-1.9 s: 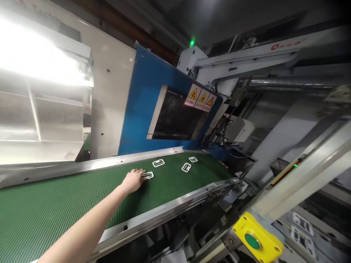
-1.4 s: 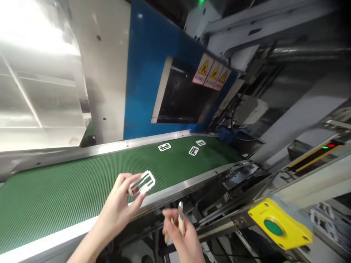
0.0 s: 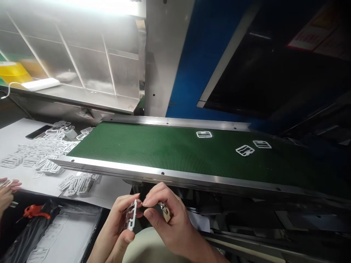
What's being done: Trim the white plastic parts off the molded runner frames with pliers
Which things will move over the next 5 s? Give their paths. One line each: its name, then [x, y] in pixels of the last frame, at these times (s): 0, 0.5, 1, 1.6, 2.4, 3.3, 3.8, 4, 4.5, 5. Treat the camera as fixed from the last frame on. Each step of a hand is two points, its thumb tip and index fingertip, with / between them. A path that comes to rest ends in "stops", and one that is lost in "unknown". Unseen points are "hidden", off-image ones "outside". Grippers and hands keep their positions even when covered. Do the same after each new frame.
white plastic slotted frame: [132, 215] [134, 205] [128, 204] [112, 200] [112, 201] [95, 210] [92, 213] [91, 214] [83, 212] [82, 209]
cutting pliers with beige handles: [164, 210] [156, 209] [154, 207] [146, 204] [136, 204] [131, 204] [122, 211] [119, 213] [117, 200] [114, 208]
left hand: [129, 227]/[138, 196] [135, 215]/[136, 193] [130, 217]/[133, 192] [116, 214]/[125, 189] [118, 213]/[122, 188] [84, 212]/[115, 219] [87, 217]/[108, 232] [86, 218]/[106, 232] [80, 218]/[106, 222] [77, 216]/[102, 226]
right hand: [146, 214]/[145, 207] [139, 212]/[141, 212] [135, 213]/[135, 203] [143, 211]/[138, 195] [134, 204]/[131, 191] [120, 216]/[123, 192] [115, 217]/[118, 201] [111, 219]/[115, 206] [107, 209]/[107, 203] [109, 213]/[112, 198]

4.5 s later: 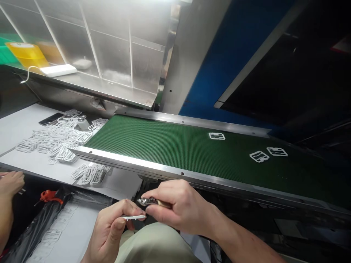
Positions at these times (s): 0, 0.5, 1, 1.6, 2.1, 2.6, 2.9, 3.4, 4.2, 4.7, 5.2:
white plastic slotted frame: [133, 218] [130, 213] [132, 214] [132, 211] [133, 210] [136, 203] [139, 220] [128, 213] [118, 206] [113, 201] [103, 201]
cutting pliers with beige handles: [153, 202] [151, 211] [149, 211] [155, 197] [155, 207] [157, 199] [156, 189] [145, 201] [136, 196] [131, 194] [129, 191]
left hand: [121, 220]/[139, 223] [117, 216]/[134, 226] [122, 217]/[136, 227] [119, 211]/[139, 220] [118, 203]/[138, 220] [130, 206]/[133, 197] [135, 205]/[136, 198] [124, 202]/[134, 197] [121, 210]/[120, 209] [113, 211]/[112, 213] [102, 213]/[99, 207]
right hand: [146, 212]/[142, 204] [146, 216]/[146, 200] [144, 215]/[144, 202] [146, 206]/[143, 198] [144, 215]/[146, 213] [148, 204]/[149, 204] [143, 199]/[148, 203] [136, 193]/[135, 203] [125, 195]/[131, 198] [121, 192]/[127, 196] [122, 195]/[123, 193]

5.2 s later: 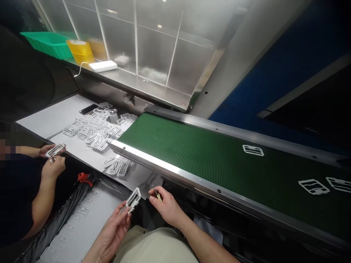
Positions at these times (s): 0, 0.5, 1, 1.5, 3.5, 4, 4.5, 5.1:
white plastic slotted frame: [133, 200] [114, 168] [115, 167] [115, 167] hidden hidden hidden hidden
white plastic slotted frame: [253, 150] [253, 150] [253, 150] [253, 150] [168, 218] [152, 206] [156, 209] [157, 239]
cutting pliers with beige handles: [157, 196] [183, 209] [178, 211] [156, 210] hidden hidden [184, 230] [201, 238]
left hand: [129, 209]/[126, 202] [109, 170]/[110, 170] [111, 171]/[111, 172] [138, 194]/[140, 191] [163, 217]/[169, 207] [143, 196]/[141, 199] [149, 199]/[149, 202] [173, 246]/[164, 225]
right hand: [151, 199]/[151, 196] [175, 207]/[174, 208] [172, 211]/[171, 213] [150, 210]/[148, 211] unknown

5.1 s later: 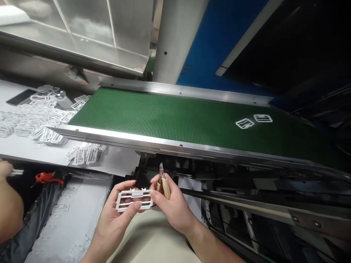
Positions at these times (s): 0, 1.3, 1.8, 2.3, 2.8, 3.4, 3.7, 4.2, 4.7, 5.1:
white plastic slotted frame: [135, 199] [99, 196] [102, 189] [108, 188] [108, 186] [112, 183] [110, 183] [111, 184] [111, 192] [111, 194]
cutting pliers with beige handles: [163, 183] [122, 184] [122, 187] [129, 184] [133, 187] [134, 187] [133, 186] [136, 183] [129, 189] [127, 192]
left hand: [138, 197]/[133, 185] [87, 193]/[111, 192] [106, 197]/[111, 176] [110, 194]/[114, 175] [108, 193]/[113, 172] [115, 190]/[119, 171] [113, 189]/[117, 171] [105, 186]/[120, 179] [100, 189]/[118, 195] [102, 193]/[119, 199]
right hand: [150, 189]/[152, 183] [105, 188]/[112, 182] [107, 187]/[109, 180] [110, 188]/[115, 178] [123, 200]/[128, 175] [129, 196]/[133, 175] [131, 192]/[132, 176] [129, 191]/[130, 177] [124, 203]/[127, 177] [124, 202]/[127, 184]

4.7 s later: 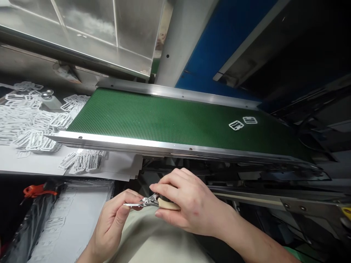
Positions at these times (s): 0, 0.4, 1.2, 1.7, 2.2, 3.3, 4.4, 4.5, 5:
white plastic slotted frame: [134, 205] [135, 208] [136, 208] [139, 208] [147, 197] [155, 190] [161, 206] [161, 204] [146, 206]
cutting pliers with beige handles: [156, 201] [155, 204] [157, 206] [168, 193] [173, 184] [185, 185] [183, 186] [182, 184] [169, 193]
left hand: [126, 205]/[141, 208] [129, 208]/[143, 211] [131, 208]/[145, 210] [126, 206]/[148, 209] [148, 200]/[143, 186] [148, 200]/[138, 182] [141, 210]/[150, 209] [140, 211]/[148, 207] [146, 205]/[137, 203]
right hand: [154, 216]/[152, 189] [154, 215]/[152, 196] [157, 215]/[155, 199] [158, 206]/[157, 195] [161, 188]/[162, 183] [176, 189]/[171, 186] [173, 193]/[169, 186] [172, 191]/[169, 183] [159, 214]/[151, 196]

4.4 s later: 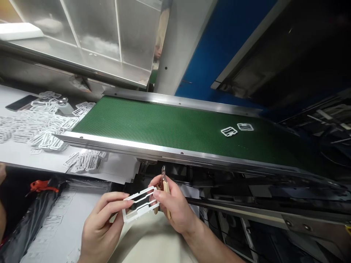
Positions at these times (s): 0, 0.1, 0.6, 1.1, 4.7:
white plastic slotted frame: [141, 204] [142, 202] [127, 202] [126, 197] hidden
cutting pliers with beige handles: [165, 186] [165, 185] [148, 190] [148, 182] hidden
left hand: [123, 206]/[131, 206] [122, 207]/[130, 204] [127, 202]/[122, 201] [122, 199]/[118, 195] [103, 204]/[105, 206]
right hand: [153, 191]/[152, 186] [153, 189]/[153, 183] [133, 207]/[132, 192] [134, 191]/[136, 182] [125, 201]/[125, 195]

